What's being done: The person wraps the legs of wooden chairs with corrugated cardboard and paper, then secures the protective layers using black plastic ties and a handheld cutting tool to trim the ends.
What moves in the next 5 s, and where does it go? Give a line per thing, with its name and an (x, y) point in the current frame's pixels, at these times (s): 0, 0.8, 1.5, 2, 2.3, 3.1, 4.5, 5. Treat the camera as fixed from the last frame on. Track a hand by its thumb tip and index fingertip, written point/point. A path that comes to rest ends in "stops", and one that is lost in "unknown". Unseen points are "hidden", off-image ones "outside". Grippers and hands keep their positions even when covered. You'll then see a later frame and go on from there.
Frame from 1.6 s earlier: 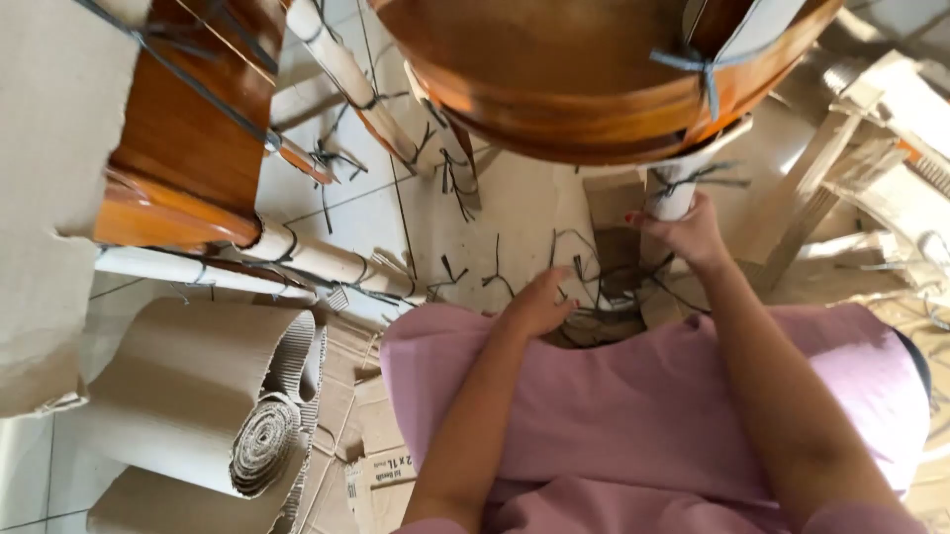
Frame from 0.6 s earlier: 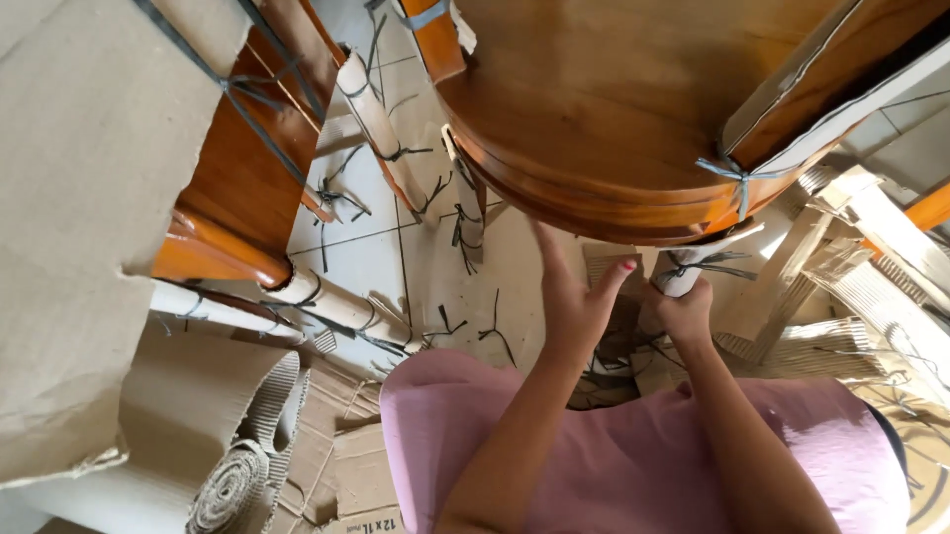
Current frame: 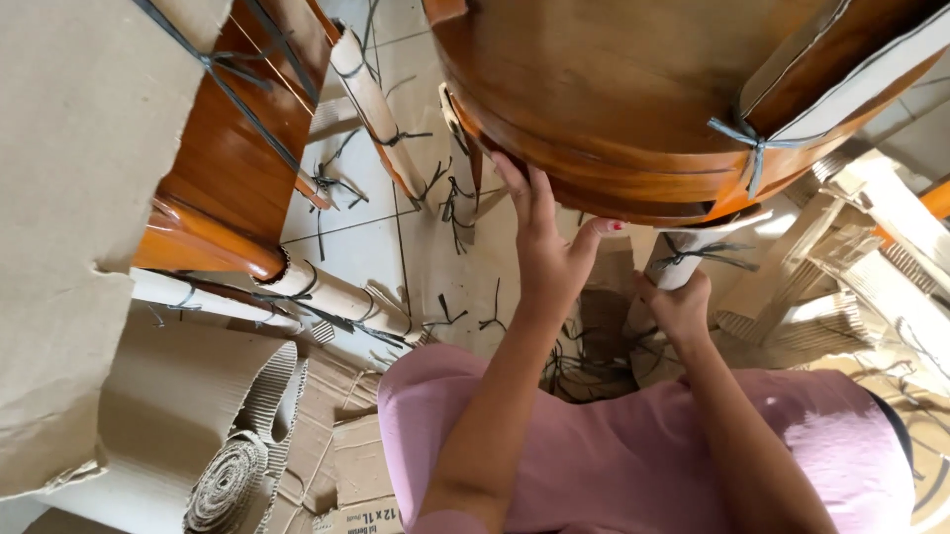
round-seat wooden chair: (668, 82) (608, 86) (626, 90) (671, 85) (562, 107) (575, 108) (600, 109) (688, 237)
left hand: (621, 216)/(528, 150) (528, 200)/(465, 146) (543, 225)/(479, 159) (643, 314)/(558, 282) (604, 313)/(550, 289) (642, 293)/(606, 259) (581, 341)/(582, 318) (586, 361)/(584, 341)
right hand: (642, 271)/(664, 290) (567, 270)/(587, 266) (586, 285)/(598, 285) (716, 234)/(714, 227) (654, 284)/(649, 274) (580, 312)/(585, 292) (678, 267)/(693, 261) (627, 367)/(627, 349)

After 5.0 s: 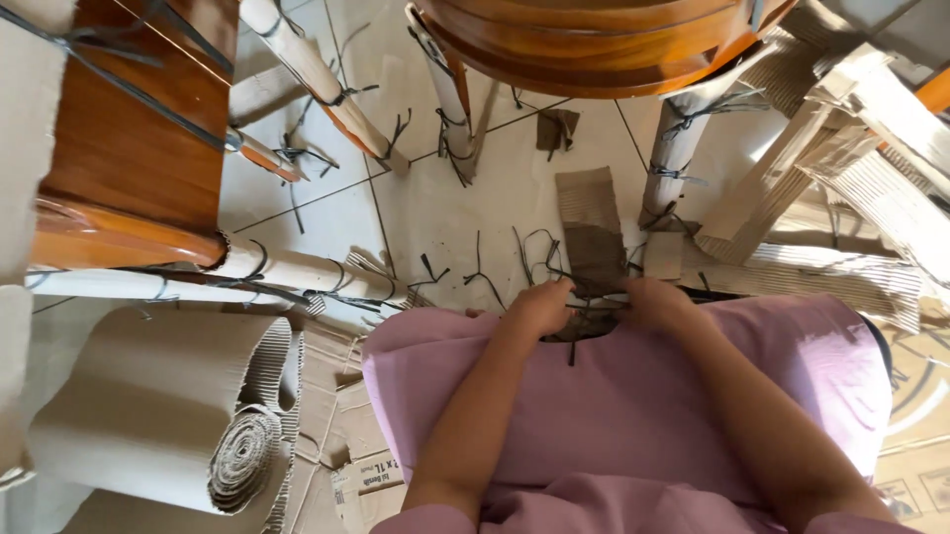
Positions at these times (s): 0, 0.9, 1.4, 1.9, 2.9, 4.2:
bunch of black plastic ties: (582, 304) (561, 293) (575, 306) (585, 291) (711, 265) outside
red and black scissors: hidden hidden hidden hidden (719, 230) (941, 435)
left hand: (573, 308)/(571, 289) (531, 287)/(530, 272) (557, 315)/(558, 284) (591, 300)/(589, 291) (630, 292)/(641, 285) (661, 396)/(662, 383)
right hand: (615, 310)/(615, 291) (588, 300)/(591, 268) (584, 309)/(575, 300) (561, 318)/(563, 261) (722, 203)/(699, 210) (912, 435)/(869, 473)

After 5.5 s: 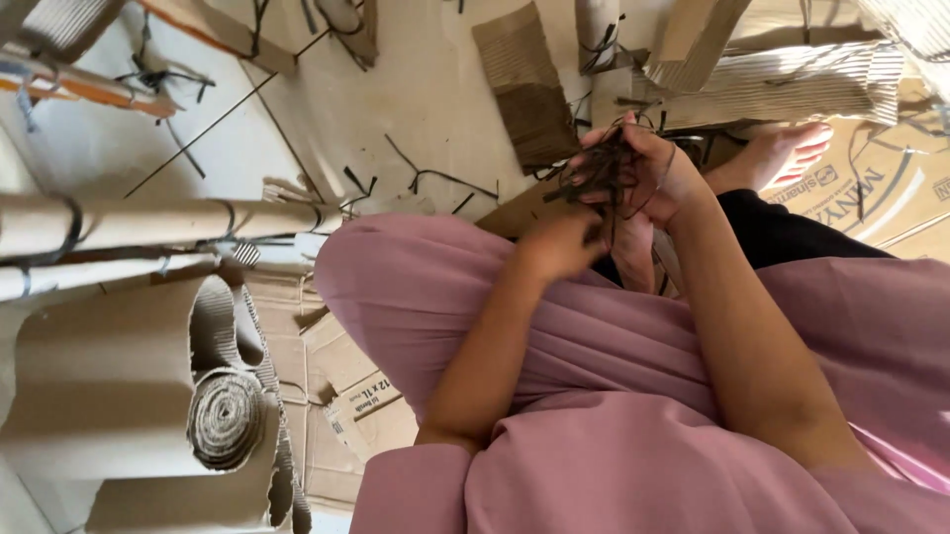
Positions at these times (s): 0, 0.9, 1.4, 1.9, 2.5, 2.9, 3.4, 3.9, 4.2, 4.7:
bunch of black plastic ties: (612, 166) (684, 122) (642, 135) (644, 118) (574, 157) (620, 155) (610, 101) (652, 107) (719, 141) (685, 148)
red and black scissors: (638, 136) (777, 90) (750, 95) (666, 99) hidden hidden hidden hidden hidden hidden
bundle of corrugated cardboard strips: (698, 42) (698, 42) (698, 42) (698, 42) (698, 42) (698, 42) (698, 42) (810, 15) (893, 10) outside
left hand: (609, 245)/(603, 227) (636, 118)/(647, 109) (550, 91)/(583, 98) (692, 185)/(643, 83) (544, 83)/(561, 118) (596, 130)/(605, 136) (646, 131)/(594, 116) (696, 133)/(655, 109) (742, 133)/(732, 110) (653, 148)/(653, 118)
right hand: (624, 123)/(585, 142) (757, 66)/(690, 79) (676, 103)/(662, 93) (612, 157)/(604, 142) (592, 175)/(593, 171) (656, 156)/(677, 140) (637, 104)/(667, 121) (686, 119)/(699, 126) (762, 73)/(770, 89) (795, 97)/(800, 129)

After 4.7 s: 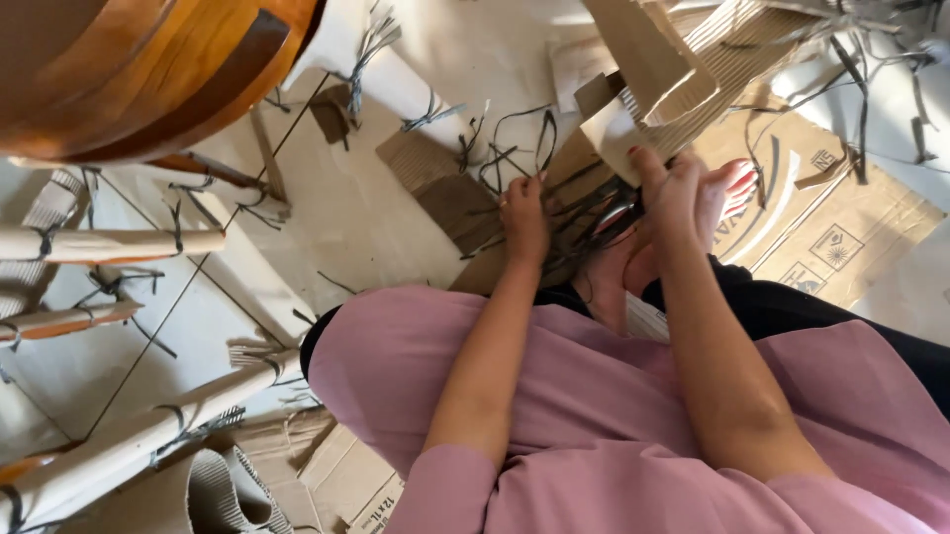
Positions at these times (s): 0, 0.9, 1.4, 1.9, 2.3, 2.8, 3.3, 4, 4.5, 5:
bunch of black plastic ties: (572, 200) (728, 167) (901, 169) (867, 125) (872, 113) (885, 84) stops
red and black scissors: hidden hidden hidden (922, 66) (882, 75) stops
bundle of corrugated cardboard strips: (683, 74) (803, 36) (935, 6) outside outside outside stops
left hand: (552, 201)/(541, 177) (758, 127)/(748, 107) (918, 115)/(909, 102) (885, 94)/(890, 74) (819, 80)/(816, 15) (926, 77)/outside outside (918, 137)/(923, 111) (865, 170)/(907, 103) (798, 174)/(864, 129)
right hand: (626, 147)/(652, 163) (787, 83)/(821, 77) outside outside outside (921, 159)/(918, 126) outside (772, 169)/(776, 151) (798, 81)/(811, 48) (710, 46)/outside

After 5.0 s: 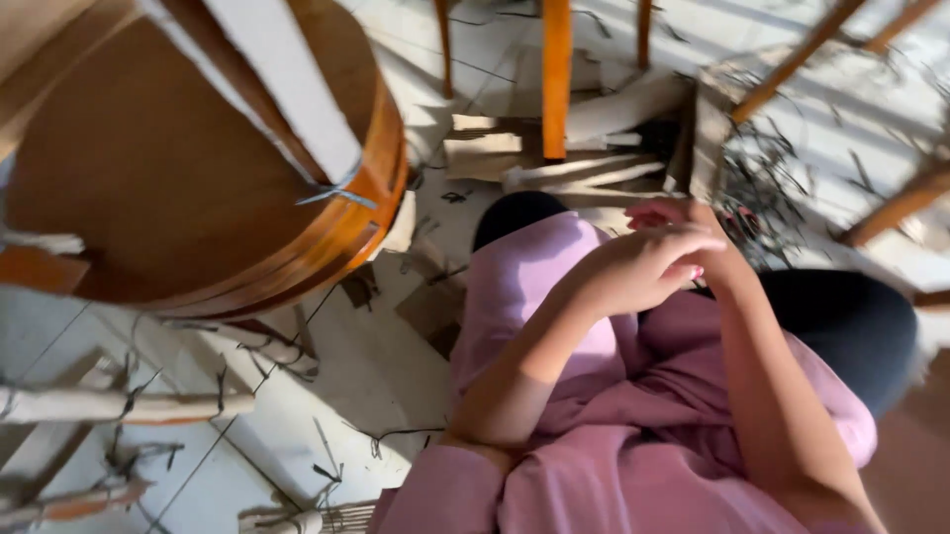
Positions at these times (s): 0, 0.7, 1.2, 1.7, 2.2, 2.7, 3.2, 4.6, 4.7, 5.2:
round-seat wooden chair: (200, 156) (268, 219) (271, 240) (260, 218) (278, 200) (196, 248) stops
wooden chair covered in white cardboard: (555, 59) (555, 59) (555, 59) (555, 59) (555, 59) (555, 59) (555, 59) (528, 21) (528, 24) (516, 28)
single corrugated cardboard strip: hidden hidden hidden hidden hidden hidden (503, 156) (503, 156) (503, 156) (560, 161)
pile of folded cardboard strips: (579, 171) (579, 171) (579, 171) (579, 171) (579, 171) (579, 171) (579, 171) (579, 171) (579, 171) (680, 247)
left hand: (692, 273)/(715, 246) (452, 282)/(426, 268) (387, 291)/(389, 282) (332, 321)/(317, 316) (350, 326)/(326, 325) (489, 193)/(436, 195) (555, 150)/(528, 129) (556, 113)/(540, 89) (556, 116)/(542, 94) (545, 115)/(531, 93)
right hand: (624, 217)/(624, 189) (443, 274)/(424, 252) (408, 306)/(398, 262) (346, 334)/(348, 299) (347, 333)/(336, 294) (484, 191)/(480, 182) (566, 172)/(572, 156) (558, 185)/(556, 132) (557, 181)/(558, 146) (645, 220)/(641, 211)

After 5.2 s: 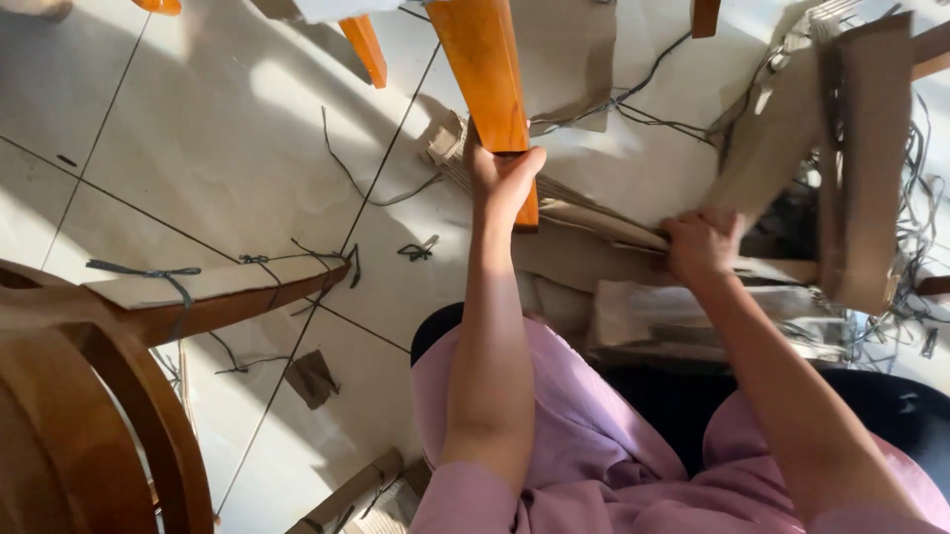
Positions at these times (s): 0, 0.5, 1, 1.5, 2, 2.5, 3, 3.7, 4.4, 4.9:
wooden chair covered in white cardboard: (478, 37) (531, 52) (529, 60) (599, 87) (599, 99) (598, 73) (604, 173) stops
single corrugated cardboard strip: (557, 200) (548, 203) (609, 168) (644, 191) (650, 198) (717, 194) (902, 353) (561, 291) (566, 233) (561, 224)
pile of folded cardboard strips: (712, 297) (740, 301) (789, 308) stops
left hand: (535, 156)/(509, 117) (545, 175)/(526, 141) (541, 177)/(527, 140) (572, 200)/(556, 175) (573, 214)/(569, 208) (588, 225)/(542, 184) (687, 336)/(628, 218) (538, 240)/(521, 231) (542, 209)/(536, 186) (540, 208)/(513, 172)
right hand: (666, 248)/(661, 232) (554, 265)/(565, 218) (596, 236)/(605, 221) (627, 253)/(627, 236) (584, 229)/(615, 240) (619, 251)/(621, 263) (643, 315)/(637, 312) (570, 284)/(583, 245) (541, 243)/(616, 210) (543, 231)/(609, 193)

